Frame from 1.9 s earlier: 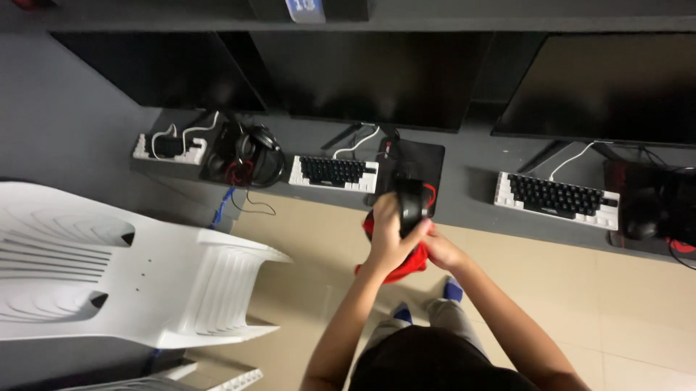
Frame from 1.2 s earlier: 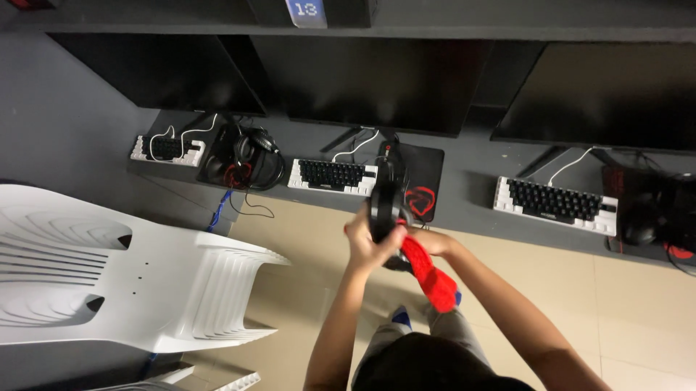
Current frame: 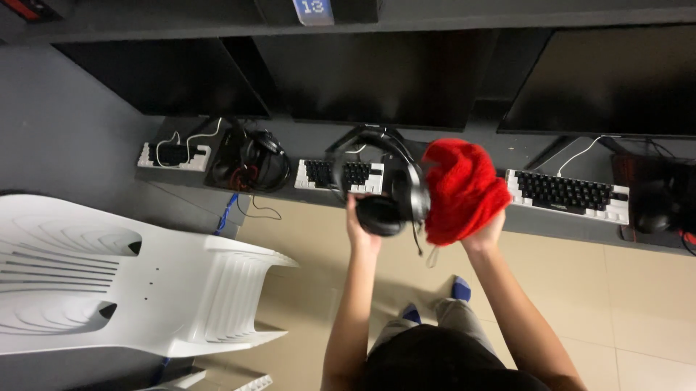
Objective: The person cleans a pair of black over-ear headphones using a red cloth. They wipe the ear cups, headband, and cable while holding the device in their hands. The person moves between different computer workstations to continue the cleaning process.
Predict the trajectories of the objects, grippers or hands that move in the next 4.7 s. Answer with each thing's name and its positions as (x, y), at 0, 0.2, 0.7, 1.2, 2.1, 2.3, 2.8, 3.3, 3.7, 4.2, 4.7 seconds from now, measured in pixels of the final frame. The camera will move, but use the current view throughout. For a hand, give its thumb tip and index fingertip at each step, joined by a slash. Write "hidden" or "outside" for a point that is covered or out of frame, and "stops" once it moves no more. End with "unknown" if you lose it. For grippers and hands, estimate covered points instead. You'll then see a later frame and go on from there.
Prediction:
black over-ear headphones: (383, 185) (379, 183) (446, 196) (410, 174) (415, 242) (413, 215) (420, 204) (415, 217) (426, 222) (430, 226) (421, 227)
red cloth: (462, 192) (455, 203) (414, 178) (421, 232) (404, 196) (432, 189) (445, 232) (443, 213) (433, 208) (437, 211) (426, 224)
left hand: (351, 196)/(365, 196) (346, 188)/(356, 188) (438, 216)/(417, 198) (381, 177)/(374, 174) (422, 221)/(406, 195) (427, 219)/(410, 202) (408, 204)/(399, 201) (419, 226)/(405, 204) (422, 238)/(415, 221) (430, 250)/(420, 217) (426, 240)/(417, 224)
right hand: (501, 187)/(476, 171) (454, 215)/(433, 213) (414, 208)/(412, 205) (426, 230)/(419, 225) (415, 223)/(402, 184) (442, 188)/(431, 169) (464, 209)/(445, 202) (426, 240)/(424, 218) (433, 215)/(429, 210) (428, 239)/(425, 229) (435, 217)/(424, 220)

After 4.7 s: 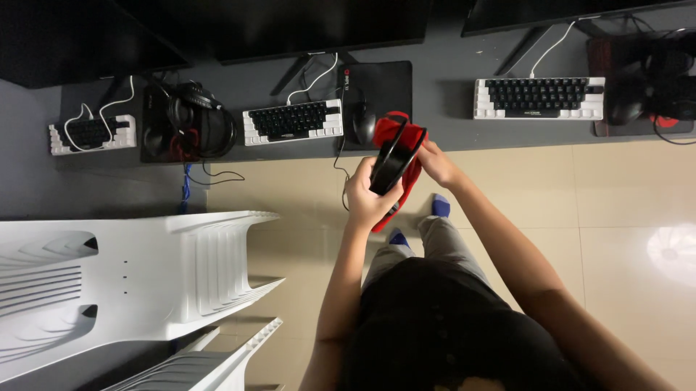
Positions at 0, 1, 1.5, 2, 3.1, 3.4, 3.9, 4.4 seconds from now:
black over-ear headphones: (391, 165) (412, 145) (376, 144) (354, 130) (294, 183) (276, 205) (281, 199) (256, 182)
red cloth: (405, 152) (425, 187) (415, 140) (395, 164) (376, 174) (369, 178) (366, 170) (370, 166)
left hand: (400, 177)/(387, 163) (411, 170)/(391, 131) (379, 148)/(369, 144) (368, 140)/(362, 128) (322, 193)/(312, 168) (312, 220)/(314, 201) (316, 212)/(303, 190) (291, 194)/(265, 169)
right hand: (412, 142)/(402, 148) (457, 126)/(430, 130) (443, 118)/(417, 120) (389, 163)/(386, 143) (364, 160)/(353, 155) (360, 171)/(350, 177) (358, 155)/(340, 156) (365, 148)/(352, 145)

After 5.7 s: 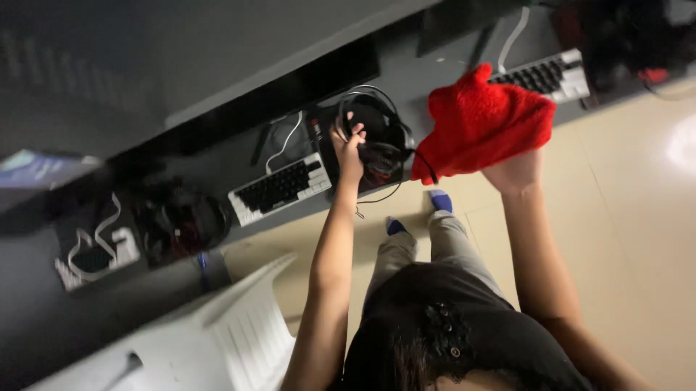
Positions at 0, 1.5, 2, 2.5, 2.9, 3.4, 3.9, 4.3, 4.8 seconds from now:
black over-ear headphones: (376, 136) (479, 81) stops
red cloth: (484, 125) (385, 177) (401, 174) (418, 182) (420, 158) (374, 147) (374, 182) (372, 153) (385, 172)
black over-ear headphones: (194, 220) (194, 220) (194, 220) (325, 158) (325, 193) (247, 346) (267, 187) (267, 212) (286, 238)
left hand: (361, 137)/(347, 113) (326, 170)/(331, 156) (330, 162)/(329, 158) (309, 139)/(312, 145) (313, 169)/(332, 154) (344, 169)/(348, 154) (257, 181)/(261, 148) (289, 166)/(298, 133) (275, 192)/(263, 181)
right hand: (535, 111)/(497, 95) (428, 141)/(410, 142) (409, 172)/(396, 162) (390, 193)/(382, 176) (408, 174)/(399, 165) (361, 161)/(350, 144) (365, 199)/(349, 172) (357, 180)/(333, 151) (363, 200)/(352, 152)

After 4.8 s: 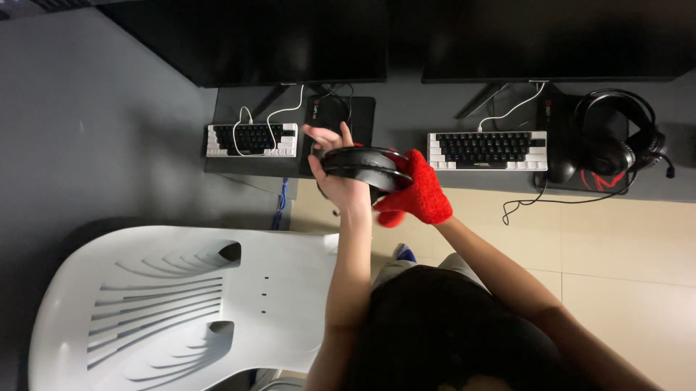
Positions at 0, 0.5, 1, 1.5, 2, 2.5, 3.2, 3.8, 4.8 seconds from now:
red cloth: (416, 192) (423, 164) (431, 185) (417, 180) (413, 173) (388, 172) (393, 183) (416, 165) (392, 176)
black over-ear headphones: (364, 169) (359, 165) (387, 191) (358, 187) (365, 157) (366, 192) (354, 152) (360, 164) (389, 160)
left hand: (309, 153)/(306, 137) (364, 155)/(387, 122) (325, 151)/(347, 155) (320, 115)/(337, 129) (382, 157)/(366, 146) (403, 192)/(386, 192) (335, 157)/(340, 151) (336, 175)/(357, 159) (379, 175)/(361, 159)
right hand: (383, 205)/(396, 158) (389, 168)/(392, 141) (403, 166)/(400, 155) (400, 215)/(376, 176) (382, 196)/(386, 150) (390, 177)/(380, 157) (380, 186)/(377, 169) (424, 140)/(401, 134) (374, 156)/(369, 162)

